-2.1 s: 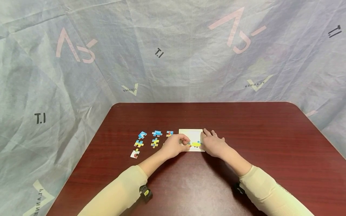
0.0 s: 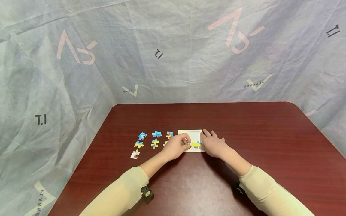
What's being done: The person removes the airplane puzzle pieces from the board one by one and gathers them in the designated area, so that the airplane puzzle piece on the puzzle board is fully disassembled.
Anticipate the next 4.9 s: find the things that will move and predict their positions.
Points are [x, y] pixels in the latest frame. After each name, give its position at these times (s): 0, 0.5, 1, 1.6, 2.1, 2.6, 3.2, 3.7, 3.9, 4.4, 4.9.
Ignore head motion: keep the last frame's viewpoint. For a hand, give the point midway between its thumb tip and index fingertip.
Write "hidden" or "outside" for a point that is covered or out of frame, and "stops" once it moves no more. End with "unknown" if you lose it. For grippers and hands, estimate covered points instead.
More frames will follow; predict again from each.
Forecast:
yellow, orange and white edge puzzle piece: [192, 146] [189, 145] [181, 146] [171, 148] [164, 148] [158, 151] [153, 153] stops
left hand: [192, 145] [189, 144] [181, 146] [170, 147] [164, 147] [158, 149] [154, 150] [153, 150] [155, 149] [161, 149] [166, 148]

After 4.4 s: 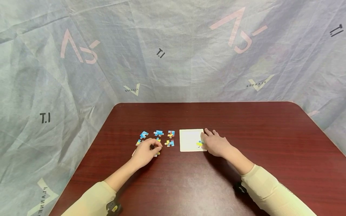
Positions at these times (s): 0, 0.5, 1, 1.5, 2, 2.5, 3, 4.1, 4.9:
left hand: [163, 148] [167, 147] [175, 146] [181, 143] [188, 143] [193, 142] [198, 144] stops

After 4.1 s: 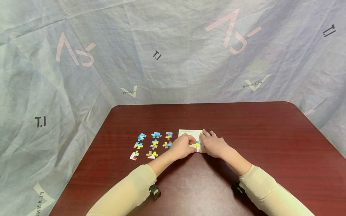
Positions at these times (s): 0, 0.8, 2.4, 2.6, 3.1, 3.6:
yellow, blue and white corner puzzle piece: [198, 146] [198, 146] [175, 149] [173, 150] [166, 153] hidden
left hand: [198, 147] [198, 145] [175, 148] [172, 148] [166, 151] unknown

